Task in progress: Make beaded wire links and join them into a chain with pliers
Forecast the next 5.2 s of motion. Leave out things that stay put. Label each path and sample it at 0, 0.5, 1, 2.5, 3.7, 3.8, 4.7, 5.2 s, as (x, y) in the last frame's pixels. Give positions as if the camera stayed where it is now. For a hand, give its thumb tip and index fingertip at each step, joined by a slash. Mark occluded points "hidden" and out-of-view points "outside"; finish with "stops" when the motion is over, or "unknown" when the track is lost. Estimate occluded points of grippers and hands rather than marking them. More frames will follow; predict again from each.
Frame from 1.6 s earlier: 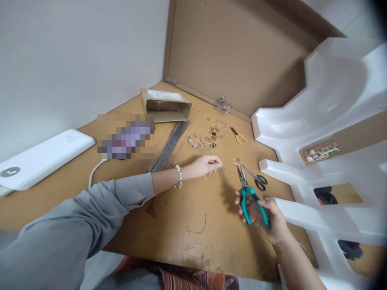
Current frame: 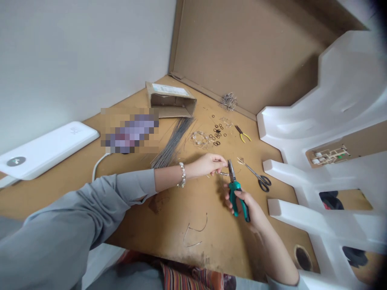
green-handled needle-nose pliers: (235, 186) (233, 185) (234, 186) (237, 178) (270, 188) stops
beaded wire loop: (222, 173) (220, 171) (219, 175) (222, 176) (223, 170) (224, 169) (224, 182) (226, 182)
left hand: (228, 164)/(226, 168) (226, 163)/(225, 167) (225, 163)/(224, 168) (223, 161)/(222, 167) (223, 159)/(225, 161) (223, 158)/(226, 160) (224, 169)/(222, 172) (226, 173)/(220, 175)
right hand: (235, 191)/(226, 189) (230, 191)/(230, 194) (229, 192)/(231, 189) (242, 185)/(245, 173) (243, 175)/(241, 171) (238, 171)/(236, 168) (233, 176)/(230, 175) (232, 176)/(228, 177)

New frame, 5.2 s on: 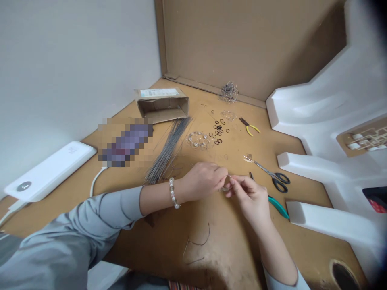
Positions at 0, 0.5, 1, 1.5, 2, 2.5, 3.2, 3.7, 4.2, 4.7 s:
beaded wire loop: (225, 188) (222, 197) (222, 199) (222, 196) (227, 184) (223, 190) (221, 191) (223, 196) (225, 196) (229, 192)
left hand: (224, 177)/(218, 180) (225, 181)/(219, 184) (226, 181)/(223, 183) (227, 179)/(227, 181) (230, 176)/(227, 180) (229, 176)/(227, 178) (225, 173)/(225, 177) (226, 175)/(226, 177) (228, 173)/(226, 176) (230, 177)/(229, 179)
right hand: (231, 181)/(228, 181) (233, 182)/(229, 185) (234, 183)/(233, 185) (235, 181)/(232, 185) (233, 180)/(230, 183) (233, 179)/(233, 185) (232, 179)/(231, 178) (232, 182)/(229, 178) (236, 178)/(234, 179) (239, 180)/(233, 182)

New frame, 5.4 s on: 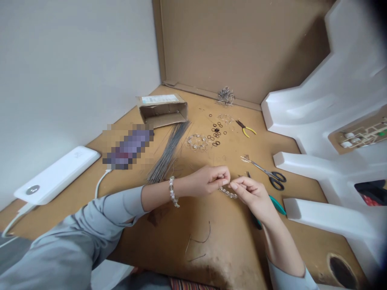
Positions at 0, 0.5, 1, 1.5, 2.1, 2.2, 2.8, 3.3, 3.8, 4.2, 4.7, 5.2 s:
green-handled needle-nose pliers: (273, 201) (273, 201) (255, 194) (267, 212) (259, 212) (256, 210) (252, 207) (249, 208) (252, 210) (251, 209) (245, 207) (243, 208)
beaded wire loop: (228, 193) (227, 188) (226, 186) (207, 194) (203, 197) (202, 198) (201, 197) (198, 198) (198, 197) (198, 195) (198, 194) (198, 192)
left hand: (227, 181)/(226, 185) (231, 177)/(227, 180) (230, 173)/(227, 176) (226, 178)/(222, 184) (226, 181)/(224, 180) (226, 182)/(224, 180) (224, 182)/(224, 180) (224, 185)/(224, 183) (225, 182)/(224, 180) (224, 180)/(223, 179) (223, 181)/(223, 180) (219, 178)/(220, 174)
right hand: (231, 185)/(230, 190) (237, 181)/(233, 182) (258, 211)/(262, 191) (269, 228)/(260, 219) (268, 230)/(254, 218) (267, 227)/(253, 216) (263, 223)/(250, 214) (262, 223)/(253, 219) (256, 226)/(251, 218) (256, 226)/(249, 218) (253, 222)/(244, 217) (247, 224)/(237, 214)

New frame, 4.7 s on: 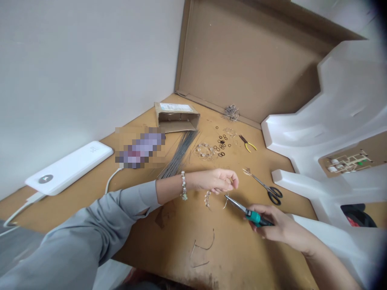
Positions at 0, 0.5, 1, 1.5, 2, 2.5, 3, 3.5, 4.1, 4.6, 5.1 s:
green-handled needle-nose pliers: (253, 216) (252, 216) (249, 214) (247, 213) (254, 200) (286, 201) stops
beaded wire loop: (212, 200) (212, 198) (212, 198) (210, 197) (228, 183) (233, 190) (240, 183) (240, 182) (235, 192) (234, 198) (233, 201)
left hand: (236, 190)/(235, 189) (232, 187)/(233, 183) (233, 185)/(232, 181) (231, 184)/(232, 181) (233, 171)/(231, 170) (234, 174)/(232, 173) (233, 188)/(240, 182) (236, 180)/(232, 190) (233, 178)/(232, 186) (238, 186)/(237, 184) (239, 189)/(233, 188)
right hand: (258, 231)/(250, 225) (254, 232)/(244, 222) (250, 230)/(241, 220) (248, 228)/(241, 222) (251, 204)/(253, 197) (248, 183)/(240, 192) (247, 187)/(237, 187) (247, 194)/(238, 188) (244, 191)/(234, 188) (242, 190)/(234, 191) (242, 190)/(236, 192)

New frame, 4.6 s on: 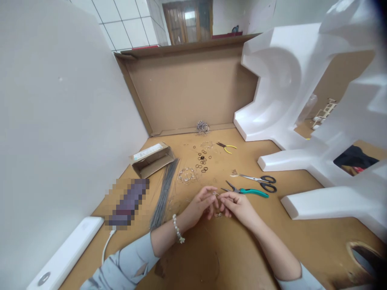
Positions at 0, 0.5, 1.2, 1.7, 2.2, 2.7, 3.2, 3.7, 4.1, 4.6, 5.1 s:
left hand: (215, 196)/(218, 194) (217, 199)/(216, 199) (212, 193)/(214, 199) (209, 191)/(212, 194) (209, 192)/(212, 195) (210, 192)/(214, 196) (217, 202)/(219, 199) (213, 196)/(217, 200) (214, 199)/(217, 202) (216, 202)/(215, 206) (211, 197)/(214, 196)
right hand: (220, 198)/(219, 201) (221, 198)/(220, 201) (223, 194)/(220, 197) (221, 200)/(219, 193) (223, 197)/(221, 197) (224, 197)/(221, 197) (229, 190)/(225, 192) (226, 193)/(221, 196) (226, 194)/(221, 198) (224, 199)/(221, 203) (227, 192)/(223, 197)

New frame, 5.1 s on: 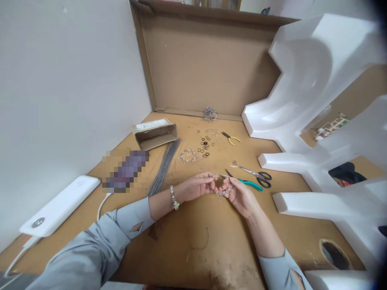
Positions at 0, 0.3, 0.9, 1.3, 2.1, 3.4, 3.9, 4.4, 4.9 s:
beaded wire loop: (222, 191) (220, 189) (220, 190) (212, 191) (215, 191) (217, 201) (218, 217) (212, 213) (212, 213)
left hand: (213, 179)/(216, 179) (212, 178)/(216, 175) (211, 177)/(214, 177) (211, 174)/(214, 174) (215, 178)/(217, 184) (216, 184)/(215, 188) (208, 170)/(207, 173) (210, 184)/(211, 188) (211, 185)/(213, 186)
right hand: (230, 178)/(224, 182) (231, 179)/(226, 179) (230, 178)/(223, 180) (219, 186)/(217, 184) (224, 182)/(220, 180) (222, 185)/(221, 186) (213, 199)/(212, 202) (232, 177)/(230, 177) (232, 177)/(230, 178)

